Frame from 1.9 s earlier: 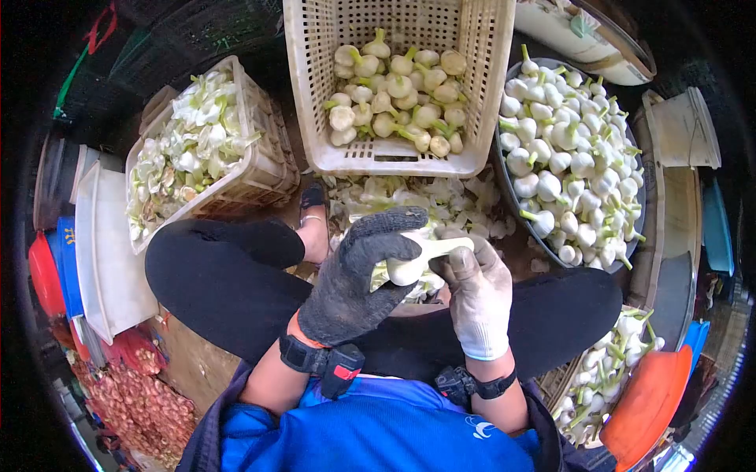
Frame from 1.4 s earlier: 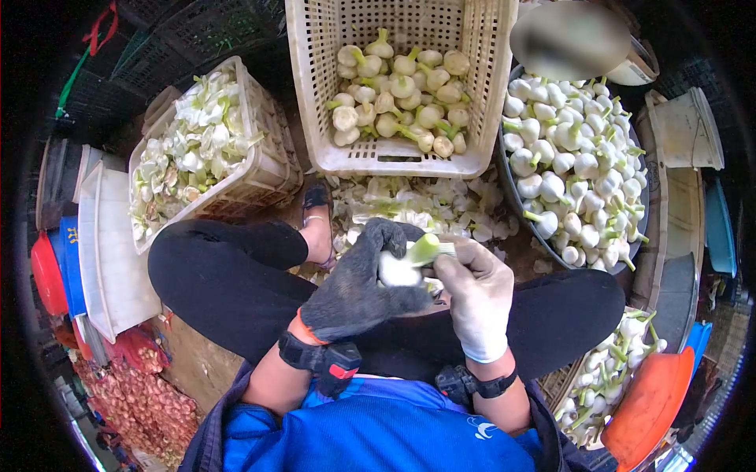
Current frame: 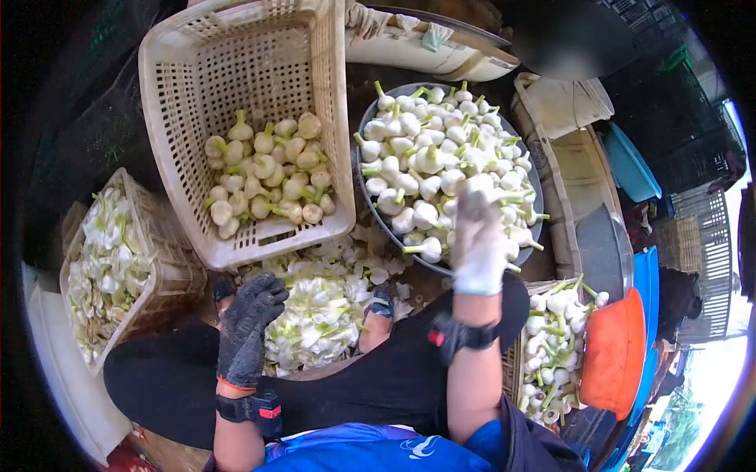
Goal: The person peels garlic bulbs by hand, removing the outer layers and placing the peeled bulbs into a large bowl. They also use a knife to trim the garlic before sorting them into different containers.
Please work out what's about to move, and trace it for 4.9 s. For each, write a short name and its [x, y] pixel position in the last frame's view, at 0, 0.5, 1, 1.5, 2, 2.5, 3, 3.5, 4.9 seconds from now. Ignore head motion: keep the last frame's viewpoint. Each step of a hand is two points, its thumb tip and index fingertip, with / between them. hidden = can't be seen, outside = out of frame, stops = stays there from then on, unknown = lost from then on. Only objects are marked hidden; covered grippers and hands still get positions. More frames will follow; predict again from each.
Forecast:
white garlic bulb with green stem: [228, 228] [228, 228] [237, 244] [251, 268] [274, 327] [264, 346] [276, 357] [276, 360] [299, 338]
left hand: [268, 300]/[270, 279] [261, 248]/[244, 227] [234, 215]/[221, 191] [226, 255]/[255, 254] [247, 330]/[270, 318] [261, 357]/[252, 333] [270, 361]/[260, 332] [244, 338]/[263, 342] [269, 347]/[268, 333]
right hand: [467, 201]/[464, 196] [331, 266]/[328, 247] [308, 269]/[310, 250] [303, 289]/[299, 267] [290, 327]/[286, 314] [274, 356]/[273, 350] [283, 362]/[279, 338] [291, 358]/[283, 312] [286, 361]/[294, 313]

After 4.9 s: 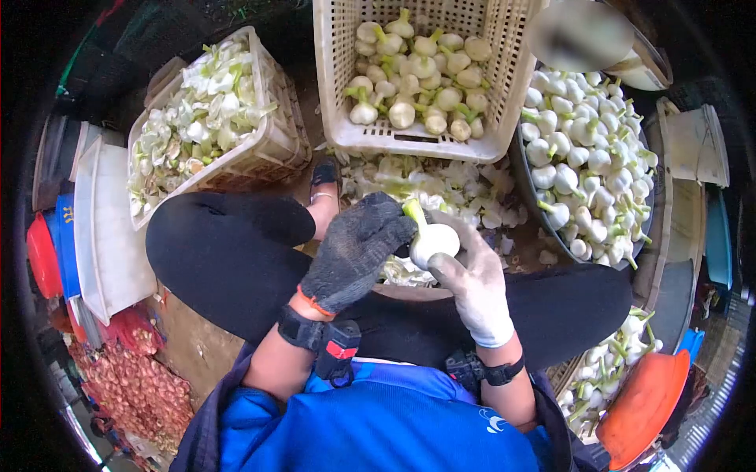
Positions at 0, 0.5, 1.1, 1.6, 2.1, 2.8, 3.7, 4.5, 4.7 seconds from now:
white garlic bulb with green stem: [433, 243] [433, 252] [458, 261] [429, 250] [420, 255] [425, 255] [656, 180] hidden hidden
left hand: [401, 240]/[406, 223] [401, 241]/[396, 229] [382, 225]/[379, 203] [425, 257]/[431, 225] [419, 279]/[429, 230] [420, 284]/[425, 224] [416, 219]/[419, 203] [406, 139]/[399, 127] [385, 113]/[374, 102]
right hand: [427, 261]/[441, 213] [432, 273]/[431, 214] [459, 302]/[478, 286] [457, 262]/[463, 245] [447, 260]/[453, 257] [482, 222]/[483, 214] [666, 179]/[660, 169] [444, 207]/[444, 192] [451, 193]/[451, 181]

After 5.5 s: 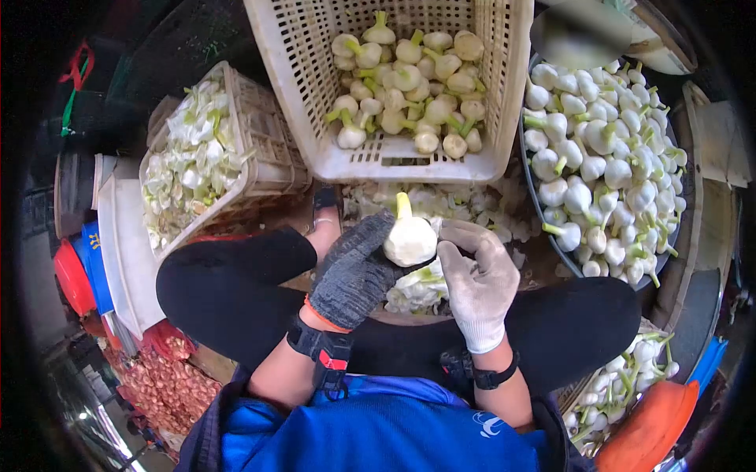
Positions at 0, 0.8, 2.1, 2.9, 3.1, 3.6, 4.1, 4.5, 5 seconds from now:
white garlic bulb with green stem: [409, 238] [355, 313] [361, 321] [377, 323] [380, 330] [387, 325] [407, 318] [407, 337] [413, 290]
left hand: [406, 255]/[400, 222] [337, 292]/[367, 274] [378, 325]/[373, 281] [369, 304]/[376, 283] [368, 305]/[374, 281] [378, 306]/[382, 288] [372, 309]/[376, 295] [391, 330]/[387, 309] [375, 328]/[387, 309]
right hand: [442, 248]/[448, 234] [483, 258]/[490, 254] [367, 316]/[366, 313] [380, 323]/[402, 291] [363, 315]/[386, 295] [376, 307]/[399, 292] [399, 305]/[399, 284] [362, 361]/[406, 285] [400, 318]/[417, 266]

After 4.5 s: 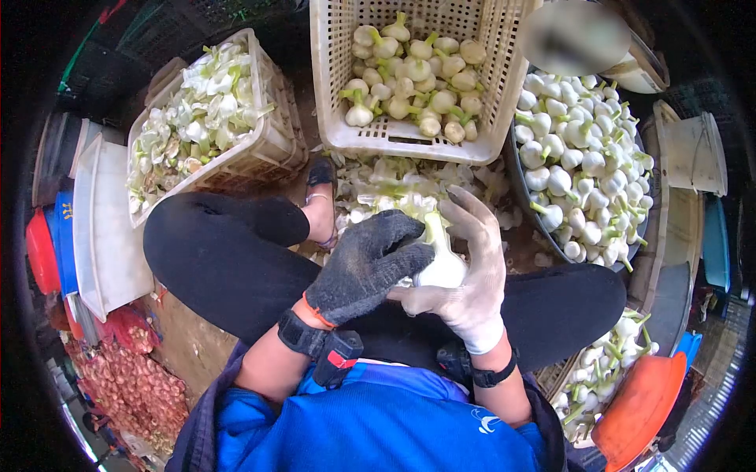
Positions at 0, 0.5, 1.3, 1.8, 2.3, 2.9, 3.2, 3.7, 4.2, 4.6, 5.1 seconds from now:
white garlic bulb with green stem: [442, 265] [438, 230] [489, 241] [486, 257] [568, 248] [636, 261] hidden hidden hidden hidden hidden
white garlic bulb with green stem: [359, 114] [359, 114] [359, 114] [359, 114] [359, 114] [359, 114] [359, 114] [383, 121] [430, 137] [429, 184] [403, 208]
left hand: [424, 260]/[416, 244] [395, 275]/[411, 250] [446, 245]/[445, 224] [446, 267]/[467, 245] [485, 295]/[498, 266] [452, 242]/[449, 223] [442, 218]/[432, 201] [380, 114]/[366, 103] [446, 139]/[455, 144] [421, 181]/[425, 171] [415, 227]/[398, 184]
right hand: [401, 287]/[448, 205] [430, 251]/[442, 207] [544, 224]/[470, 185] [523, 226]/[468, 199] [623, 231]/[570, 200] [650, 263]/[644, 253] [662, 245]/[667, 234] [475, 168]/[463, 165] [477, 164]/[478, 154] [459, 193]/[469, 185] [432, 214]/[440, 210]

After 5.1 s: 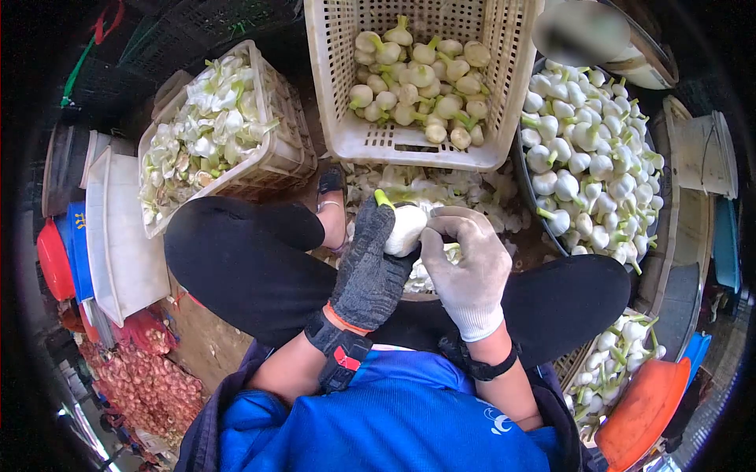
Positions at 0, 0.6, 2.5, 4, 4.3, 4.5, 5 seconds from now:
white garlic bulb with green stem: [404, 228] [374, 226] [357, 230] [659, 275] hidden hidden hidden
left hand: [417, 243]/[401, 202] [394, 247]/[364, 194] [325, 199]/[364, 195] [417, 237]/[410, 209] [446, 247]/[436, 227] [449, 222]/[438, 204] [449, 141]/[436, 119]
right hand: [432, 233]/[440, 230] [402, 248]/[407, 236] [430, 293]/[433, 275] [672, 275]/[664, 263] [658, 256]/[664, 249] [675, 250]/[682, 232] [465, 204]/[457, 198]

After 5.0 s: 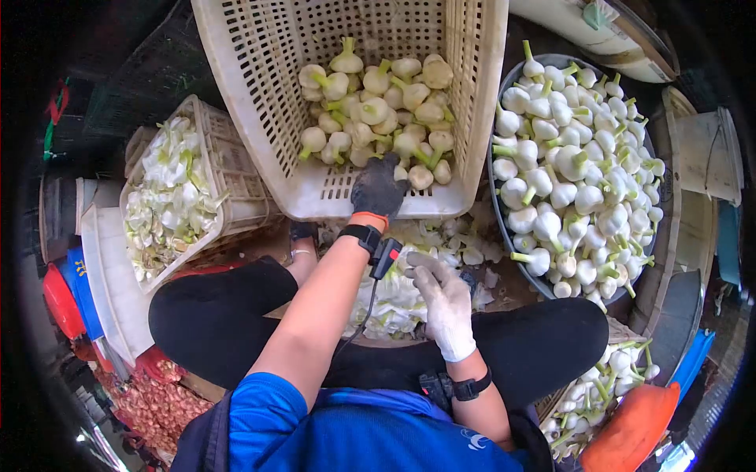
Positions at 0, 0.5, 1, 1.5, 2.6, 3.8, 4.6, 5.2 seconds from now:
small garlic bulb with green stem: [399, 175] [375, 283] [362, 317] [342, 338] [349, 336] [327, 311] [373, 348] [390, 378]
left hand: [409, 184]/[394, 160] [365, 303]/[381, 278] [338, 319]/[348, 299] [335, 342]/[350, 315] [333, 343]/[352, 320] [315, 316]/[324, 298] [346, 333]/[346, 311] [332, 326]/[330, 296]
right hand: [419, 273]/[413, 262] [407, 296]/[411, 285] [383, 330]/[387, 327] [432, 277]/[440, 271] [361, 360]/[363, 353] [377, 411]/[373, 392] [371, 370]/[377, 326] [375, 396]/[391, 346]

